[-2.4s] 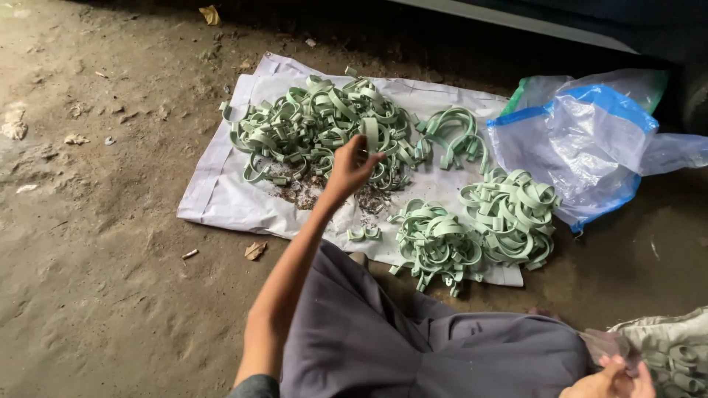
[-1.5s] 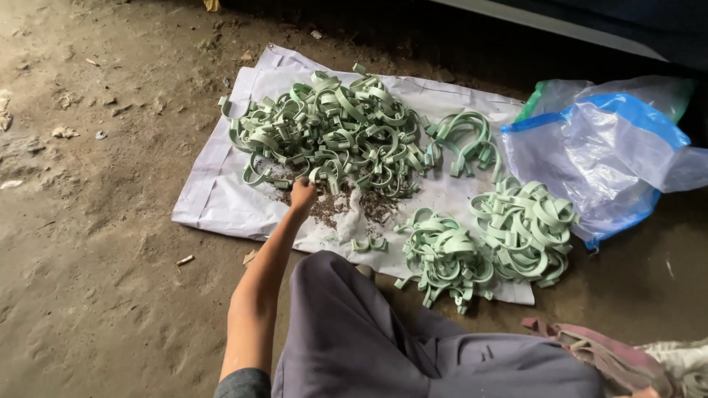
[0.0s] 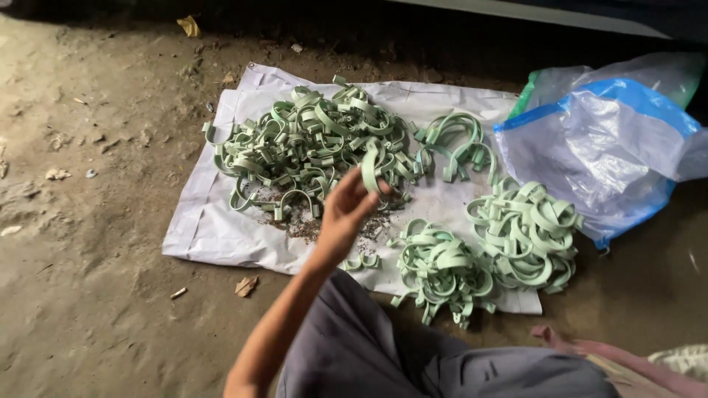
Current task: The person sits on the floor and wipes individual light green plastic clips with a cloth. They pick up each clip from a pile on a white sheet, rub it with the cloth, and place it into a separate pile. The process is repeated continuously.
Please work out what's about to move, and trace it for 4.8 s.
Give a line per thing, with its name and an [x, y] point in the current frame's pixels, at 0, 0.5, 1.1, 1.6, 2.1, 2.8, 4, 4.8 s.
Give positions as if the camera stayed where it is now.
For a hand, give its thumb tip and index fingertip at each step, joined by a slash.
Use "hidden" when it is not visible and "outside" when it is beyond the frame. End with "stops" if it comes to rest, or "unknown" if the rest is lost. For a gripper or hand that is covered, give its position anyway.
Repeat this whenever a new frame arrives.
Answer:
light green plastic clip: [370, 168] [449, 304] [456, 376] [431, 378] [421, 357] [412, 348] [442, 371] [428, 361]
left hand: [382, 194]/[377, 164] [437, 330]/[442, 308] [444, 384]/[453, 389] [430, 370]/[438, 374] [442, 386]/[428, 352] [430, 373]/[422, 354] [430, 385]/[443, 394] [424, 382]/[428, 367]

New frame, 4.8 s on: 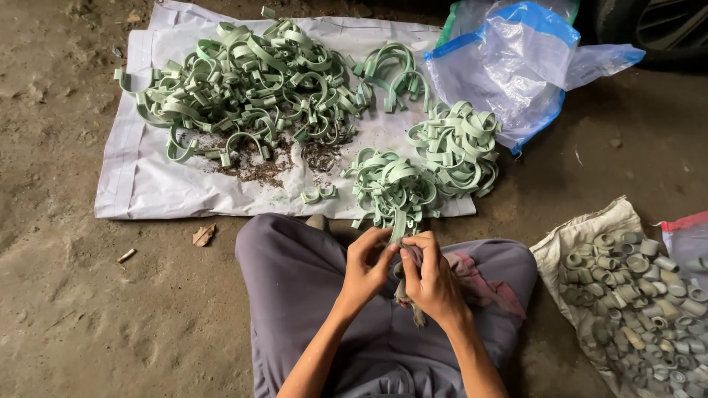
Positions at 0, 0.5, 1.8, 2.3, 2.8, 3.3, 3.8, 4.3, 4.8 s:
light green plastic clip: [398, 227] [401, 225] [397, 229] [387, 223] [397, 229] [396, 229] [396, 242] [412, 233] [406, 214]
dirty pink cloth: [459, 279] [464, 280] [461, 282] [449, 280] [450, 277] [458, 283] [464, 283] [474, 281] [460, 277]
left hand: [398, 243]/[399, 230] [397, 244]/[401, 247] [394, 246]/[391, 250] [386, 239]/[393, 247] [383, 242]/[387, 251] [385, 238]/[391, 250] [387, 248]/[389, 261] [388, 243]/[395, 261] [396, 237]/[399, 255]
right hand: [404, 246]/[407, 237] [399, 234]/[396, 232] [401, 239]/[406, 236] [424, 219]/[426, 219] [428, 213]/[430, 218] [421, 219]/[423, 221] [414, 236]/[416, 242] [426, 221]/[428, 228] [426, 225]/[431, 226]

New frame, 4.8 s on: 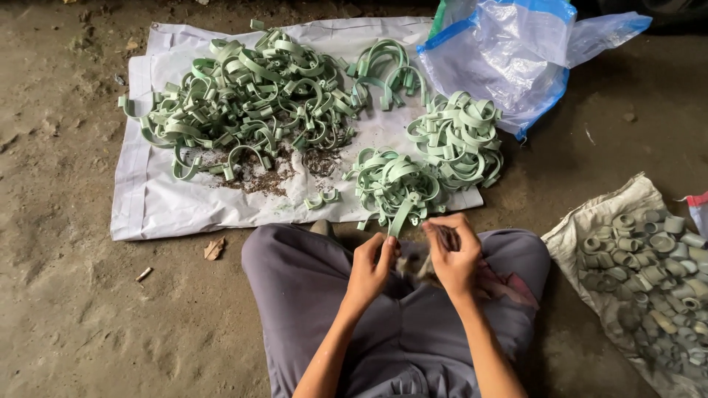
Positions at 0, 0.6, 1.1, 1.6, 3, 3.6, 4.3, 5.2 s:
light green plastic clip: [402, 214] [407, 219] [409, 224] [406, 218] [404, 217] [411, 220] [406, 226] [388, 251]
dirty pink cloth: [459, 274] [468, 273] [474, 272] [476, 272] [479, 269] [465, 265] [473, 259] [468, 276]
left hand: [393, 239]/[398, 256] [394, 245]/[394, 259] [394, 248]/[397, 265] [391, 241]/[395, 259] [396, 236]/[401, 257] [401, 230]/[406, 256] [413, 247]/[408, 242] [376, 245]/[376, 242]
right hand: [421, 224]/[426, 224] [406, 242]/[402, 236] [407, 245]/[394, 239] [406, 231]/[396, 227] [414, 235]/[398, 222] [421, 219]/[411, 206] [408, 248]/[414, 248] [425, 250]/[418, 231]

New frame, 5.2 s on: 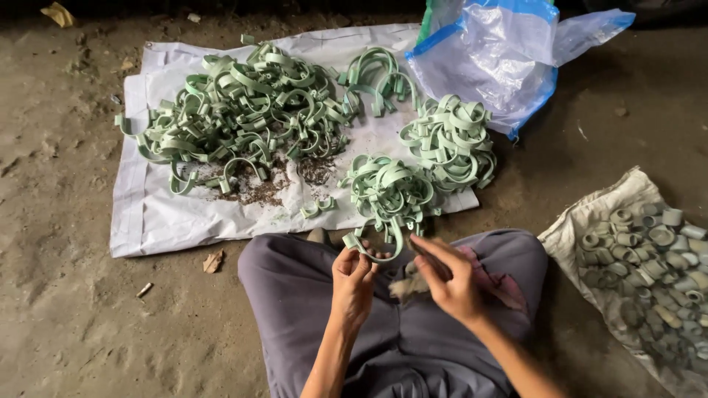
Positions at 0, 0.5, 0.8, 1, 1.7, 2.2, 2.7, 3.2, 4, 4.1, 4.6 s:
light green plastic clip: [382, 255] [391, 252] [391, 247] [385, 236] [399, 247] [398, 254] [397, 248] [388, 251] [390, 249] [391, 247] [385, 255]
dirty pink cloth: [459, 279] [460, 278] [458, 275] [457, 271] [454, 276] [459, 272] [449, 258] [440, 269] [449, 275] [445, 273] [443, 268]
left hand: [369, 251]/[369, 247] [379, 251]/[381, 247] [391, 261]/[391, 258] [386, 255]/[389, 256] [386, 264]/[392, 271] [399, 268]/[400, 277] [397, 263]/[398, 275] [378, 262]/[387, 273] [390, 261]/[396, 266] [397, 263]/[399, 263] [390, 264]/[393, 263]
right hand: [416, 254]/[409, 235] [409, 247]/[408, 234] [402, 239]/[398, 231] [398, 249]/[403, 242] [409, 241]/[412, 242] [400, 249]/[410, 252] [433, 226]/[435, 228] [417, 235]/[425, 239] [406, 227]/[415, 233] [417, 221]/[424, 228] [416, 217]/[425, 222]

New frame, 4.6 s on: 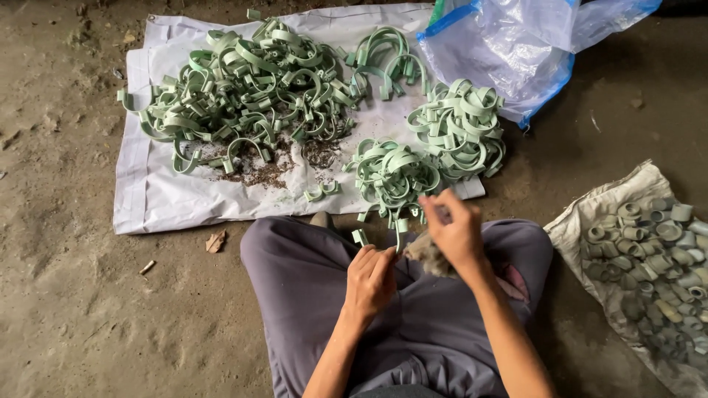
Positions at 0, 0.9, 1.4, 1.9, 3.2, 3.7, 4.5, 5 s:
light green plastic clip: [391, 243] [375, 246] [401, 252] [399, 236] [402, 236] [398, 235] [429, 256] [410, 249]
dirty pink cloth: [448, 258] [456, 266] [462, 266] [465, 265] [464, 265] [464, 263] [464, 274] [461, 272]
left hand: [395, 253]/[398, 251] [377, 244]/[376, 237] [379, 247]/[383, 239] [397, 253]/[400, 253] [395, 254]/[407, 249] [394, 255]/[397, 258] [394, 269]/[413, 275] [404, 258]/[408, 259]
right hand: [422, 205]/[431, 211] [405, 240]/[404, 247] [427, 220]/[431, 234] [421, 238]/[427, 238] [409, 240]/[412, 243] [408, 241]/[411, 249] [438, 244]/[443, 251] [428, 250]/[433, 250]

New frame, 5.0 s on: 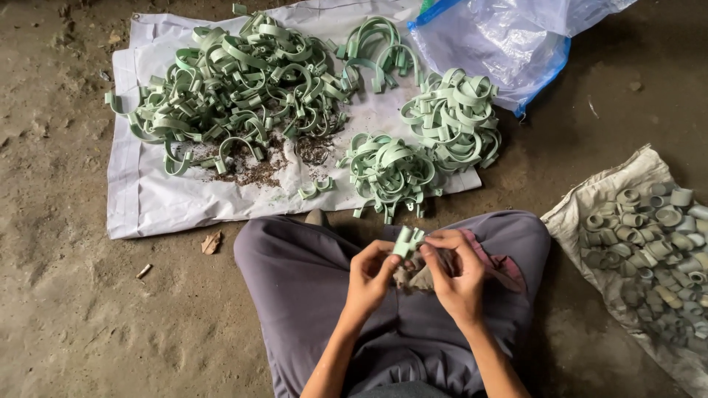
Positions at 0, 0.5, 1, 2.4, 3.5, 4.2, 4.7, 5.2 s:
light green plastic clip: [407, 243] [395, 245] [410, 247] [382, 245] [413, 239] [418, 229] [425, 235] [413, 238]
dirty pink cloth: [459, 265] [464, 261] [462, 263] [463, 266] [468, 261] [472, 261] stops
left hand: [401, 253]/[405, 253] [396, 253]/[400, 258] [402, 256]/[406, 258] [379, 264]/[390, 261] [410, 264]/[411, 283] [406, 259]/[394, 277] [409, 271]/[398, 282] [413, 275]/[408, 290]
right hand: [425, 244]/[430, 244] [408, 227]/[410, 231] [426, 218]/[427, 222] [416, 256]/[419, 256] [420, 230]/[428, 232] [409, 251]/[417, 250] [411, 259]/[426, 267] [411, 240]/[420, 245]

